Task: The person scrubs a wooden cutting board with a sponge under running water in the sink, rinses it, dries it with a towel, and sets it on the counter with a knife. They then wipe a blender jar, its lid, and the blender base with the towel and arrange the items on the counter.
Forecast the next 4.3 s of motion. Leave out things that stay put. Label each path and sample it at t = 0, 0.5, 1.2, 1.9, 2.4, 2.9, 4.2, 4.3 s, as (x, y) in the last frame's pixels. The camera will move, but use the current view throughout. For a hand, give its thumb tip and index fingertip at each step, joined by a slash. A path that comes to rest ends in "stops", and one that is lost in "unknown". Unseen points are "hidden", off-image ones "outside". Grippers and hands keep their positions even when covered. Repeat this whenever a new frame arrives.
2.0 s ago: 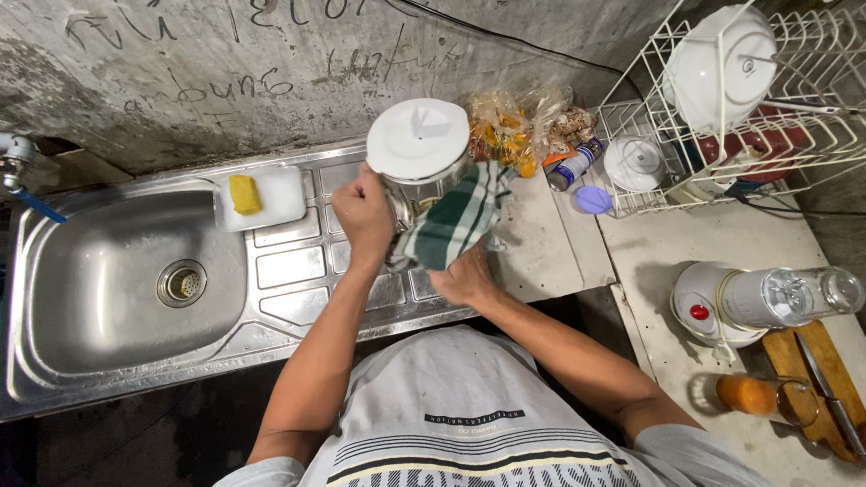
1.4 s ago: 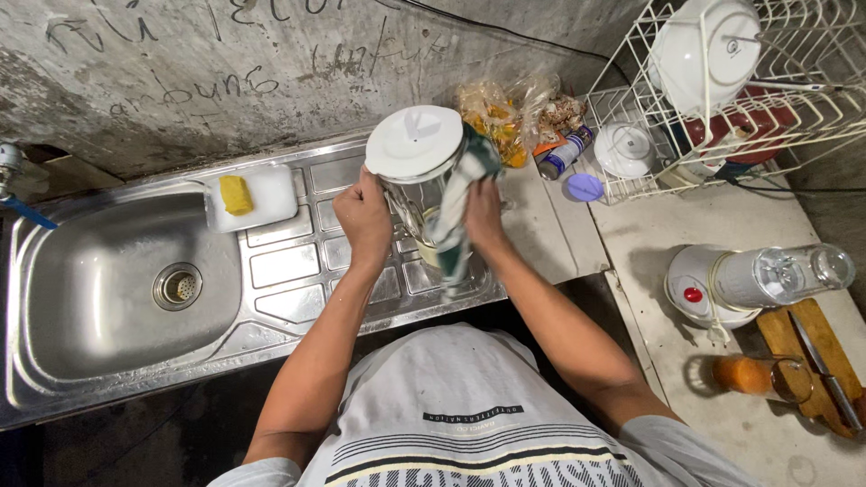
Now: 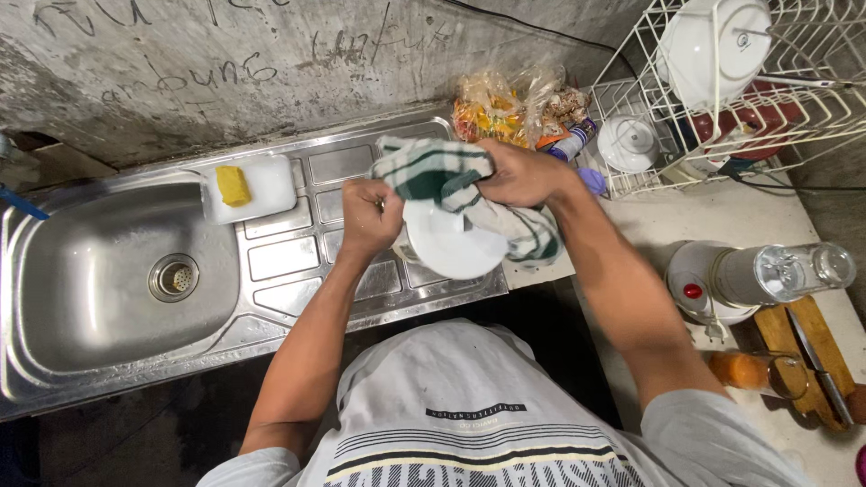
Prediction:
clear blender jar with white lid: (452, 233) (427, 188) (437, 187) (417, 163) (422, 190) (399, 170) (436, 101) (443, 103)
green and white checked towel: (457, 187) (485, 200) (466, 197) (457, 203) (492, 233) (482, 210) (540, 141) (516, 178)
left hand: (400, 190)/(397, 206) (376, 169)/(384, 190) (389, 175)/(392, 198) (358, 152)/(370, 191) (360, 127)/(372, 158) (325, 122)/(346, 135) (350, 108)/(382, 136) (358, 109)/(385, 133)
right hand: (466, 190)/(450, 169) (487, 194)/(481, 178) (469, 168)/(464, 143) (448, 199)/(441, 192) (462, 160)/(444, 161) (446, 148)/(419, 152) (535, 135)/(545, 117) (542, 122)/(531, 122)

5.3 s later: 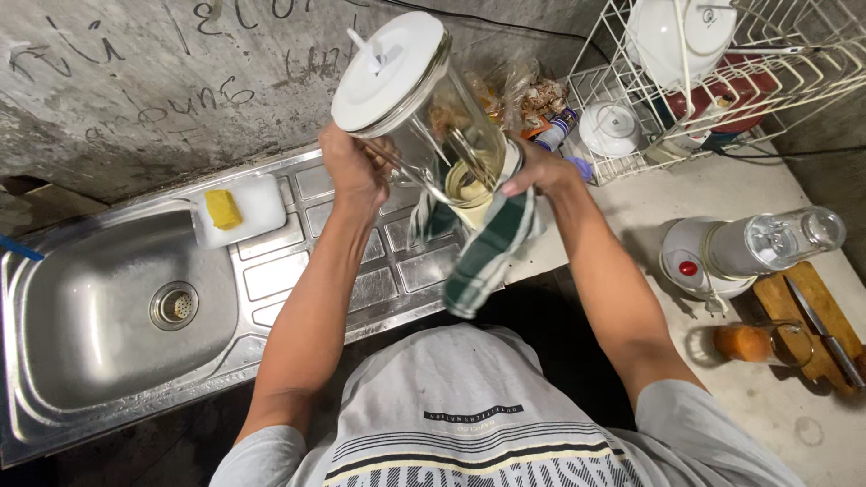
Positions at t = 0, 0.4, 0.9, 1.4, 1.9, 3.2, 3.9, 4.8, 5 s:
clear blender jar with white lid: (426, 119) (419, 134) (453, 104) (430, 99) (462, 125) (683, 257) outside outside outside
green and white checked towel: (487, 241) (482, 220) (488, 211) (537, 190) (512, 181) (504, 212) stops
glass mug of orange juice: (758, 344) (758, 344) (758, 344) (758, 344) (758, 344) (758, 344) (758, 344) (805, 361) (811, 362)
left hand: (346, 105)/(366, 135) (362, 110)/(356, 91) (369, 105)/(396, 119) (345, 100)/(370, 97) (379, 112)/(397, 142) (578, 226)/(560, 244) (801, 379)/(781, 384) (776, 374)/(818, 334) (771, 374)/(813, 331)
right hand: (506, 188)/(478, 142) (525, 135)/(467, 138) (541, 157)/(502, 142) (533, 155)/(546, 157) (521, 132)/(516, 137) (588, 303)/(662, 249) (763, 458)/(848, 460) (854, 417)/outside (850, 404)/outside

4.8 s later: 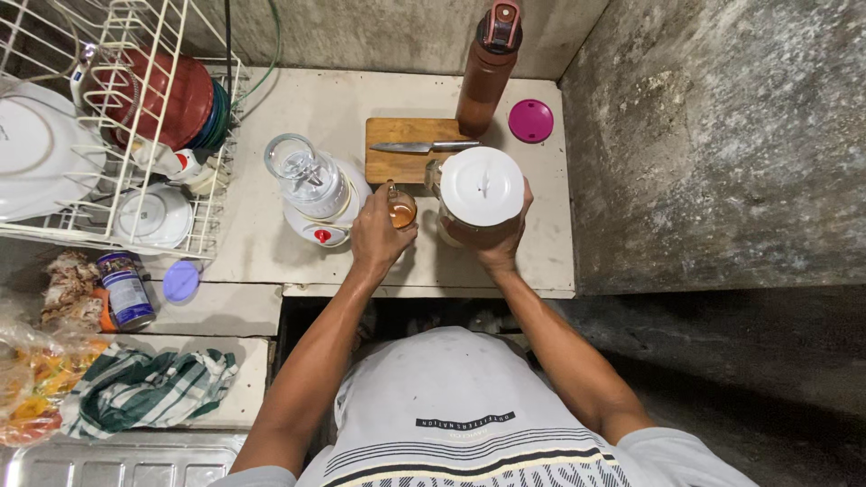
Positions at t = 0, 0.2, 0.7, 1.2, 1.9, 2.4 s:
clear blender jar with white lid: (476, 200) (466, 192) (448, 180) (449, 160) stops
glass mug of orange juice: (401, 211) (400, 211) (387, 207) (385, 194) stops
left hand: (414, 226)/(388, 181) (415, 228)/(385, 182) (410, 234)/(372, 182) (288, 260)/(295, 239) (260, 255)/(291, 209) (201, 260)/(243, 205)
right hand: (442, 218)/(514, 175) (433, 212)/(502, 170) (426, 209)/(494, 159) (466, 241)/(485, 228) (484, 201)/(455, 192) (489, 195)/(466, 189)

